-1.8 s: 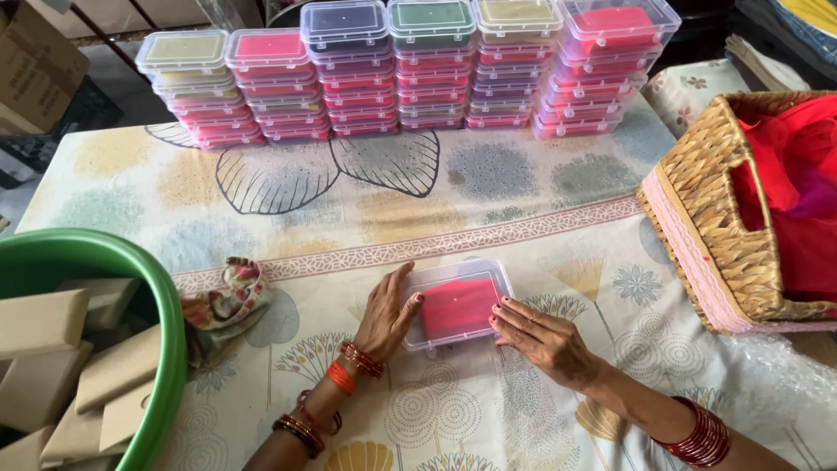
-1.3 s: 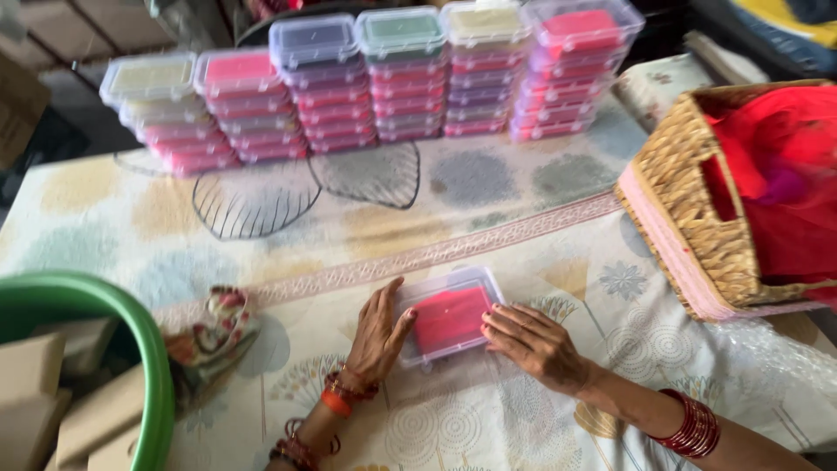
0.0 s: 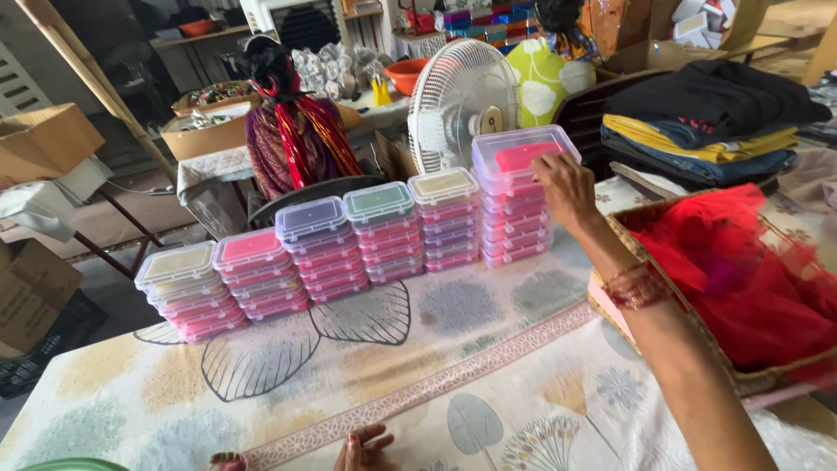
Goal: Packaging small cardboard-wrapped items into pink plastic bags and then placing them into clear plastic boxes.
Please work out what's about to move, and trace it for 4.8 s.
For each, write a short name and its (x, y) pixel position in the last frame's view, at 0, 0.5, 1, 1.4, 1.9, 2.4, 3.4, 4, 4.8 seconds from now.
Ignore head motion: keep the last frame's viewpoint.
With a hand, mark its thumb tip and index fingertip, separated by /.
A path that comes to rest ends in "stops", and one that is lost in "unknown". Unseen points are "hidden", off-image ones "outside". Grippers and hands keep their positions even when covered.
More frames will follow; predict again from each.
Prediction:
brown cardboard packet: outside outside outside outside outside outside hidden (398, 374) (492, 390)
right hand: (537, 170)/(536, 168) (548, 159)/(537, 149) (546, 158)/(535, 148) (517, 179)/(496, 160) (273, 400)/(246, 402) outside outside (384, 411)/(398, 372) outside

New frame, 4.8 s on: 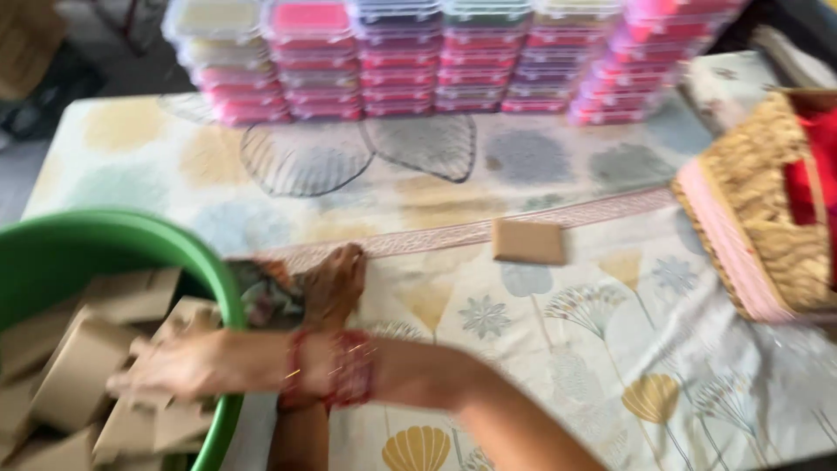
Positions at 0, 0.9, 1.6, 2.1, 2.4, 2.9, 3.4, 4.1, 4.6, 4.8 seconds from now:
brown cardboard packet: (133, 419) (551, 230) (634, 260) (634, 260) (634, 260) (634, 260) (634, 260) (634, 260) (634, 260) (610, 251)
floral cloth rag: (265, 290) (265, 290) (527, 247) (561, 241) (574, 240) (569, 266) (593, 251) (630, 186) (649, 227) (639, 248)
left hand: (364, 256)/(361, 256) (362, 249)/(356, 247) (572, 155)/(576, 151) (505, 193)/(506, 179) (546, 163)/(545, 132) (530, 230)/(503, 201) (561, 213)/(526, 173) (586, 168)/(588, 131) (624, 211)/(657, 200) (650, 228)/(676, 216)
right hand: (149, 392)/(112, 383) (522, 213)/(526, 185) (521, 283)/(519, 249) (607, 230)/(581, 221) (621, 231)/(575, 218) (633, 219)/(596, 209) (630, 231)/(635, 189) (675, 198)/(678, 146) (693, 204)/(691, 163) (720, 220)/(722, 157)

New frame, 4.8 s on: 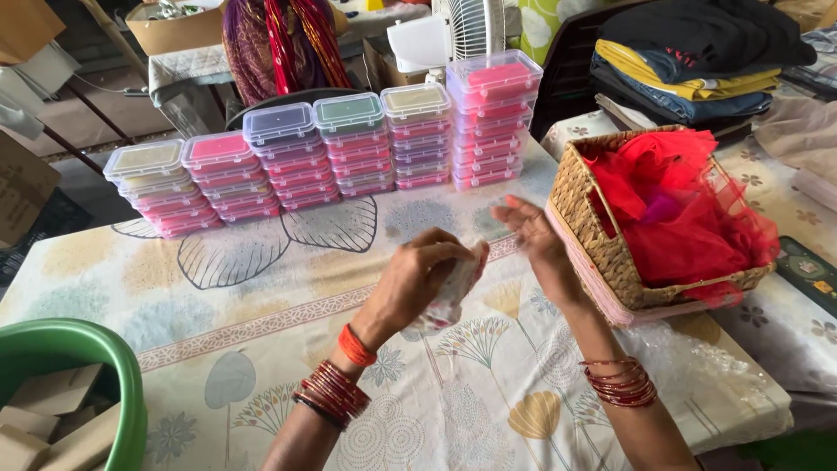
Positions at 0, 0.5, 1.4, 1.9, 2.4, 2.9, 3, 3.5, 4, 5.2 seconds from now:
brown cardboard packet: (419, 291) (428, 284) (413, 270) (393, 284) (406, 298) (405, 288) (396, 280) (406, 278) (418, 284) (394, 281)
floral cloth rag: (454, 284) (494, 268) (498, 256) (397, 260) (407, 245) (394, 280) (395, 302) (388, 280) (396, 280) (409, 290)
left hand: (452, 266)/(468, 253) (427, 266)/(417, 242) (418, 277)/(393, 253) (386, 287)/(404, 265) (392, 288)/(411, 270) (390, 301)/(407, 273) (389, 300)/(407, 274) (389, 294)/(413, 272) (389, 299)/(413, 275) (378, 311)/(397, 284)
right hand: (511, 249)/(508, 200) (502, 259)/(502, 257) (529, 241)/(511, 230) (394, 295)/(381, 270) (405, 266)/(410, 233) (393, 292)/(395, 269) (378, 336)/(376, 292) (386, 319)/(381, 274) (390, 319)/(387, 272) (382, 329)/(378, 292)

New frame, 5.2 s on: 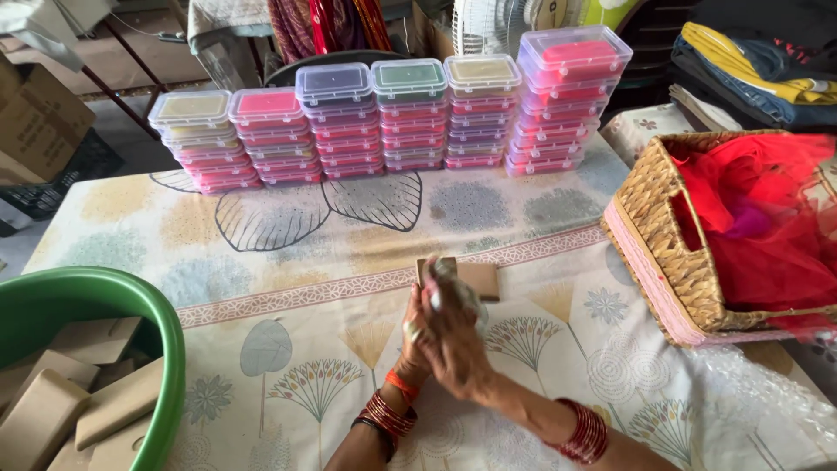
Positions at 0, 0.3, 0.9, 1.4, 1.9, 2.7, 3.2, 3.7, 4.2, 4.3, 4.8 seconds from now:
brown cardboard packet: (434, 279) (447, 320) (434, 281) (444, 279) (440, 278) (443, 319) (440, 301) (438, 281) (433, 282) (441, 278) (442, 302)
floral cloth rag: (451, 290) (459, 255) (438, 300) (445, 299) (448, 279) (443, 270) (438, 289) (437, 301) (433, 307) (433, 293) (445, 278)
left hand: (414, 308)/(434, 281) (428, 295)/(456, 276) (410, 317)/(428, 282) (420, 301)/(449, 279) (422, 328)/(414, 290) (422, 295)/(455, 280) (420, 333)/(412, 288) (425, 301)/(451, 278) (421, 334)/(409, 298) (412, 340)/(401, 301) (403, 317)/(418, 274)
right hand: (423, 329)/(422, 292) (443, 286)/(452, 236) (414, 336)/(412, 288) (420, 348)/(416, 298) (417, 335)/(407, 296) (431, 307)/(428, 263) (425, 330)/(420, 290) (418, 350)/(415, 302) (415, 366)/(400, 320) (414, 340)/(404, 306) (423, 304)/(412, 265)

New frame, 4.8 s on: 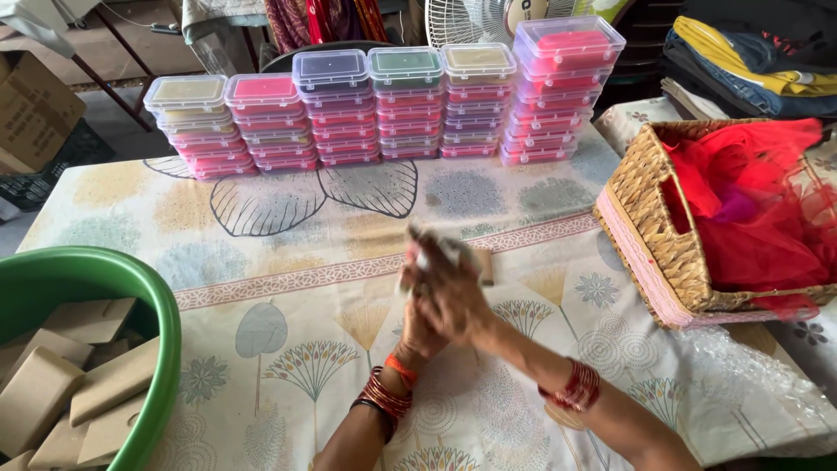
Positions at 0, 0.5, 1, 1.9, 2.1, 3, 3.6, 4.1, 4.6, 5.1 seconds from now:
brown cardboard packet: (434, 281) (434, 304) (430, 304) (434, 305) (435, 306) (439, 305) (442, 292) (445, 282) (405, 267) (424, 266)
floral cloth rag: (438, 256) (433, 237) (440, 249) (435, 264) (436, 235) (439, 236) (440, 267) (467, 238) (440, 292) (450, 289)
left hand: (396, 295)/(411, 254) (418, 273)/(450, 259) (419, 282)/(442, 257) (422, 273)/(448, 257) (419, 272)/(447, 255) (425, 275)/(456, 263) (413, 290)/(435, 257) (428, 276)/(451, 273) (405, 271)/(378, 255) (418, 271)/(392, 246)
right hand: (416, 282)/(405, 244) (418, 271)/(417, 229) (416, 284)/(417, 237) (409, 303)/(402, 256) (427, 269)/(428, 222) (425, 278)/(423, 233) (415, 292)/(413, 256) (479, 249)/(474, 243) (456, 297)/(438, 295) (462, 287)/(448, 260)

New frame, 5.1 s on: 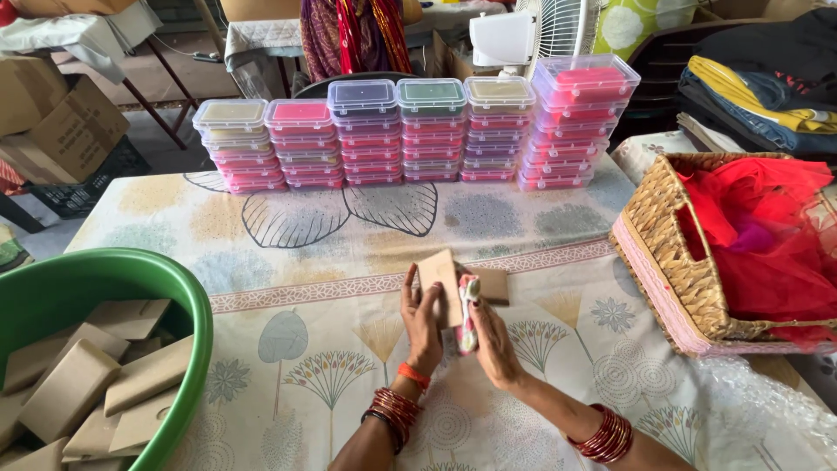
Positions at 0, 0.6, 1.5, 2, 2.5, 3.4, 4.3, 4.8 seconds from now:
floral cloth rag: (467, 309) (443, 296) (459, 296) (438, 301) (446, 293) (440, 304) (452, 310) (454, 307)
left hand: (435, 290)/(411, 266) (421, 302)/(439, 292) (433, 315)/(435, 282) (432, 302)/(447, 282) (433, 294)/(462, 281) (423, 312)/(437, 289) (424, 303)/(449, 280) (425, 303)/(451, 282)
right hand: (479, 307)/(465, 281) (434, 333)/(425, 287) (433, 338)/(423, 298) (426, 349)/(414, 309) (428, 336)/(407, 301) (424, 345)/(414, 307) (434, 355)/(420, 315) (434, 353)/(427, 309)

